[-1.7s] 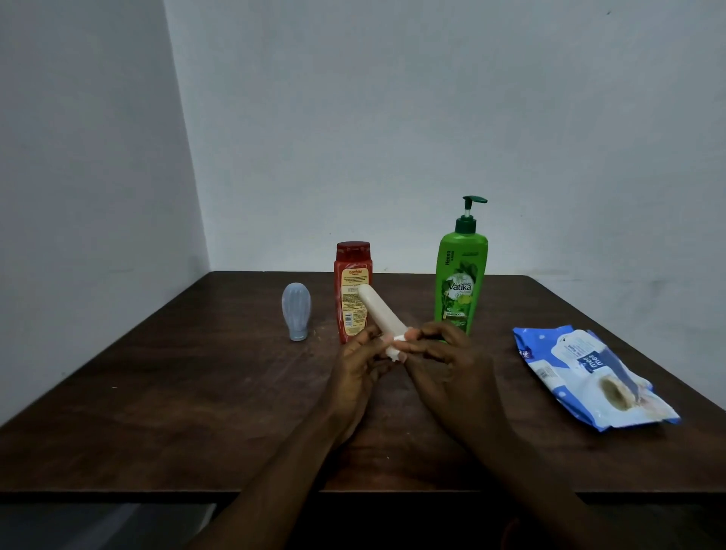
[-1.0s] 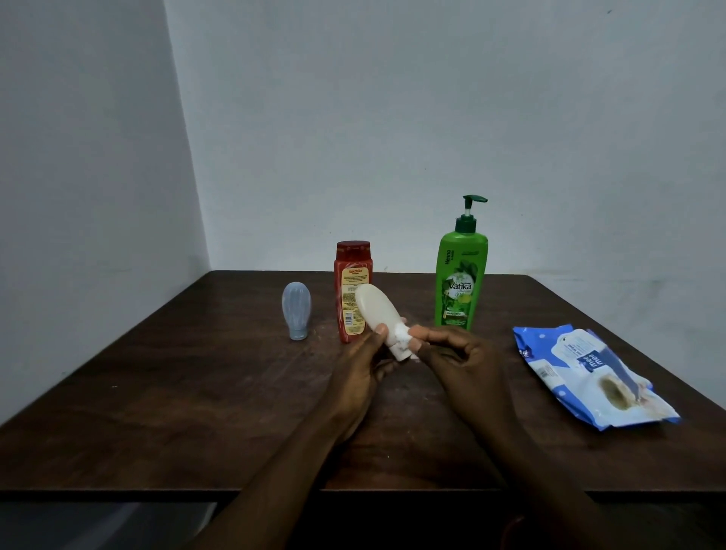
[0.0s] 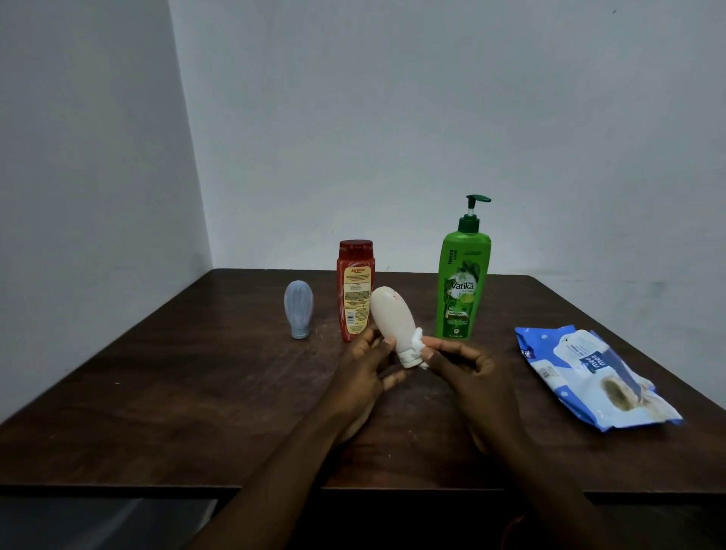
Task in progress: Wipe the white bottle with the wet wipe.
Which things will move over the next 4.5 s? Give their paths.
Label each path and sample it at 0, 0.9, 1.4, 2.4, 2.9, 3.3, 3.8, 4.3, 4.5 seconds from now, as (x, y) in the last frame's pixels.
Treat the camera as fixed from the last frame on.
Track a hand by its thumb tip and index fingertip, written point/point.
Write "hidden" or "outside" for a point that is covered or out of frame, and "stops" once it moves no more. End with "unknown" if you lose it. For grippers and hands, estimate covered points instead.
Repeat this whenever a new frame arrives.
small white squeeze bottle: (396, 323) (382, 332) (389, 337) (393, 319) (402, 334) (390, 359) (415, 335) (398, 322) (406, 324)
white wet wipe: (419, 346) (403, 337) (418, 339) (402, 359) (408, 295) (387, 343) (423, 299) (417, 354) (423, 333)
left hand: (397, 340)/(397, 317) (399, 337)/(405, 333) (400, 341)/(407, 335) (394, 354)/(394, 333) (412, 368)/(385, 326) (410, 371)/(386, 333) (412, 371)/(376, 358) (402, 354)/(378, 328) (402, 350)/(397, 328)
right hand: (424, 352)/(424, 337) (420, 351)/(415, 329) (430, 339)/(427, 320) (419, 368)/(416, 340) (416, 287)/(412, 273) (387, 332)/(368, 327) (435, 294)/(425, 280) (419, 357)/(420, 339) (425, 336)/(427, 314)

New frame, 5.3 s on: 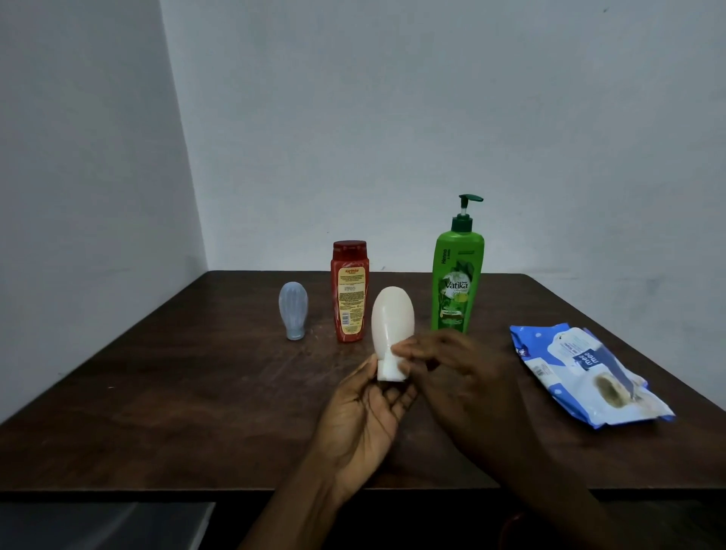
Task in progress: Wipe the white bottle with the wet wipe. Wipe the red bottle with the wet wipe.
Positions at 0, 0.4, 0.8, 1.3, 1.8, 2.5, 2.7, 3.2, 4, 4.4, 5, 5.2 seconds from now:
small white squeeze bottle: (392, 328) (392, 325) (401, 312) (402, 307) stops
white wet wipe: (392, 362) (422, 361) (416, 349) (408, 343) (418, 339) (398, 348) (396, 350) (400, 340) (378, 290) (367, 313) (375, 382) (371, 327)
red shampoo bottle: (349, 290) (349, 290) (349, 290) (349, 290) (349, 290) (350, 291) (349, 291) (362, 318) (365, 331) stops
left hand: (381, 358)/(404, 345) (406, 354)/(385, 333) (402, 341)/(383, 317) (403, 331)/(385, 312) (384, 340)/(374, 315) (358, 291)/(337, 268) (356, 307)/(341, 288) (366, 327)/(363, 314) (335, 309)/(371, 314) stops
right hand: (408, 362)/(400, 343) (423, 352)/(418, 338) (412, 342)/(412, 330) (408, 335)/(410, 321) (422, 332)/(420, 316) (401, 342)/(399, 327) (399, 345)/(397, 329) (404, 336)/(403, 319) (386, 288)/(383, 276) (376, 312)/(375, 302) (378, 379)/(371, 368) (372, 324)/(370, 310)

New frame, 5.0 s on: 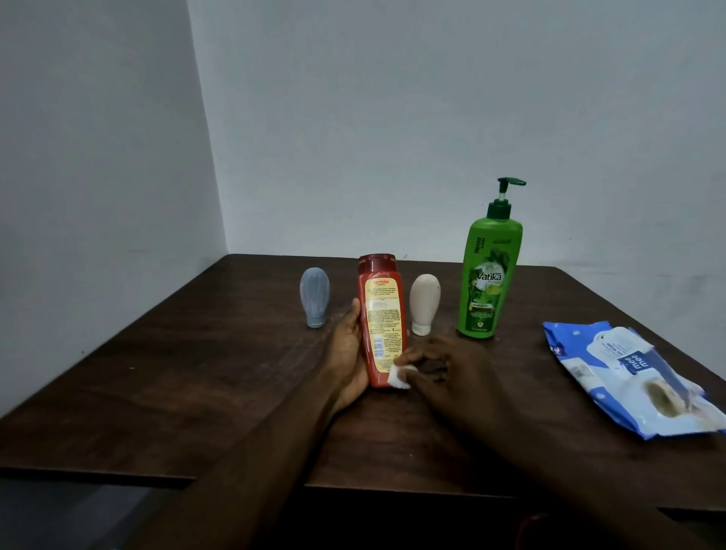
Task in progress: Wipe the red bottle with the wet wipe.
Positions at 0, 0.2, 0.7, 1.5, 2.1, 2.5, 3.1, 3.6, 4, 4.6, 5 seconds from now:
white wet wipe: (400, 375) (397, 317) (386, 298) (373, 291) (370, 348) (370, 371) (364, 293) (374, 391) (369, 316) (378, 373) (381, 352)
left hand: (358, 302)/(387, 306) (361, 302)/(390, 302) (361, 299)/(390, 303) (358, 300)/(391, 304) (360, 303)/(389, 307) (353, 298)/(392, 305) (329, 288)/(392, 295) (327, 284)/(389, 295) (333, 287)/(390, 298) (348, 291)/(393, 301) (364, 304)/(395, 306)
right hand: (404, 372)/(397, 360) (399, 314)/(397, 299) (393, 295)/(389, 282) (380, 286)/(373, 275) (378, 346)/(364, 333) (381, 369)/(363, 358) (370, 284)/(356, 279) (382, 406)/(363, 388) (380, 313)/(363, 303) (380, 373)/(369, 360) (385, 348)/(375, 335)

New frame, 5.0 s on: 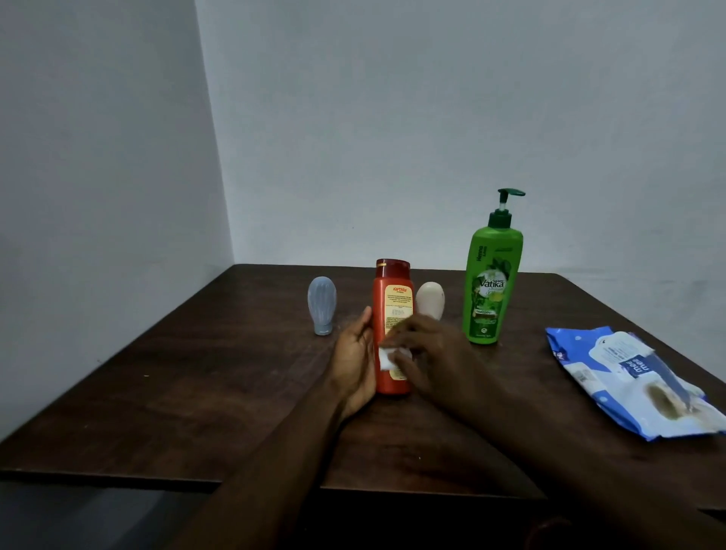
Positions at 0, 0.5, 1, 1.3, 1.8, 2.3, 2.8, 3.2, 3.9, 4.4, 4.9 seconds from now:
white wet wipe: (389, 358) (391, 281) (404, 396) (408, 361) (410, 303) (398, 402) (394, 302) (391, 296) (383, 361) (380, 297) (382, 406)
red shampoo bottle: (392, 325) (395, 337) stops
left hand: (371, 312)/(401, 314) (390, 312)/(396, 299) (386, 323)/(395, 309) (388, 324)/(395, 312) (388, 323)/(393, 307) (372, 307)/(395, 310) (378, 307)/(396, 304) (382, 310)/(398, 299) (366, 305)/(404, 312) (338, 294)/(405, 295) (335, 294)/(399, 296)
right hand: (393, 355)/(383, 342) (397, 274)/(388, 265) (406, 394)/(395, 383) (411, 359)/(401, 347) (418, 300)/(408, 290) (407, 402)/(392, 390) (402, 300)/(393, 288) (401, 292)/(388, 280) (393, 358)/(376, 347) (383, 293)/(375, 280) (389, 407)/(374, 396)

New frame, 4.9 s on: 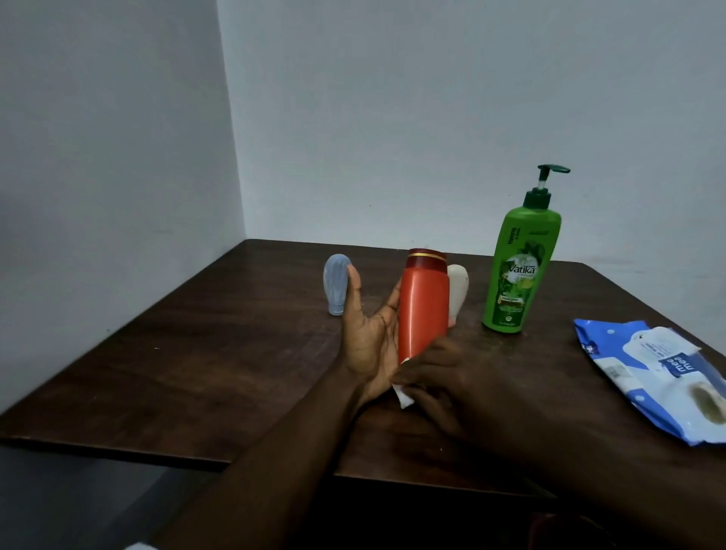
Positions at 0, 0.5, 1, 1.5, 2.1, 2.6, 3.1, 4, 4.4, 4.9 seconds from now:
white wet wipe: (403, 395) (413, 271) (405, 399) (440, 365) (418, 298) (410, 261) (457, 262) (456, 259) (434, 258) (428, 255)
left hand: (355, 273)/(422, 279) (359, 275)/(427, 279) (362, 271)/(424, 278) (388, 274)/(431, 284) (395, 279)/(437, 286) (432, 324)/(432, 278) (436, 323)/(428, 276) (429, 318)/(426, 282) (412, 295)/(420, 282) (409, 295)/(418, 280)
right hand: (410, 396)/(394, 384) (419, 268)/(410, 255) (412, 397)/(398, 388) (451, 370)/(440, 355) (423, 298)/(423, 285) (409, 253)/(407, 251) (461, 262)/(463, 248) (460, 261)/(459, 250) (441, 260)/(442, 247) (440, 254)/(439, 241)

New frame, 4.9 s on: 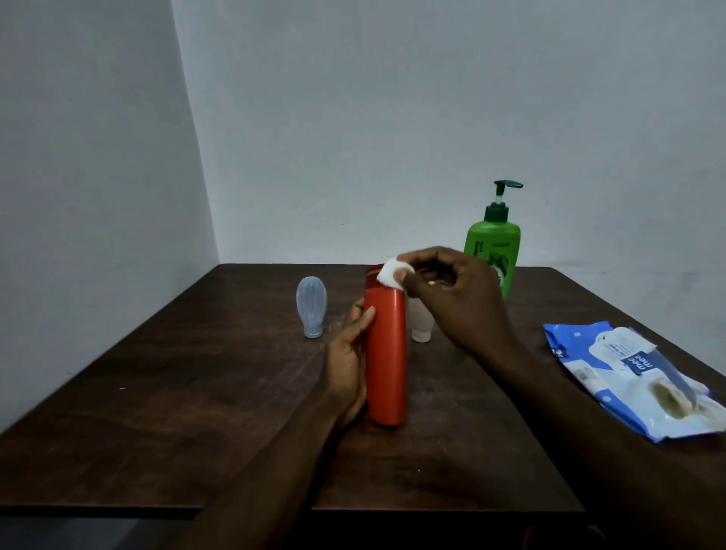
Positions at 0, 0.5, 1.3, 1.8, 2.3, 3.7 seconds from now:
white wet wipe: (392, 273) (382, 308) (408, 282) (370, 286) (367, 432) (396, 349)
left hand: (377, 314)/(386, 297) (363, 310)/(387, 300) (369, 300)/(405, 307) (354, 302)/(396, 307) (354, 302)/(407, 313) (349, 302)/(386, 312)
right hand: (403, 272)/(402, 259) (391, 309)/(393, 294) (410, 276)/(411, 274) (376, 282)/(376, 270) (367, 434)/(361, 417) (404, 351)/(398, 334)

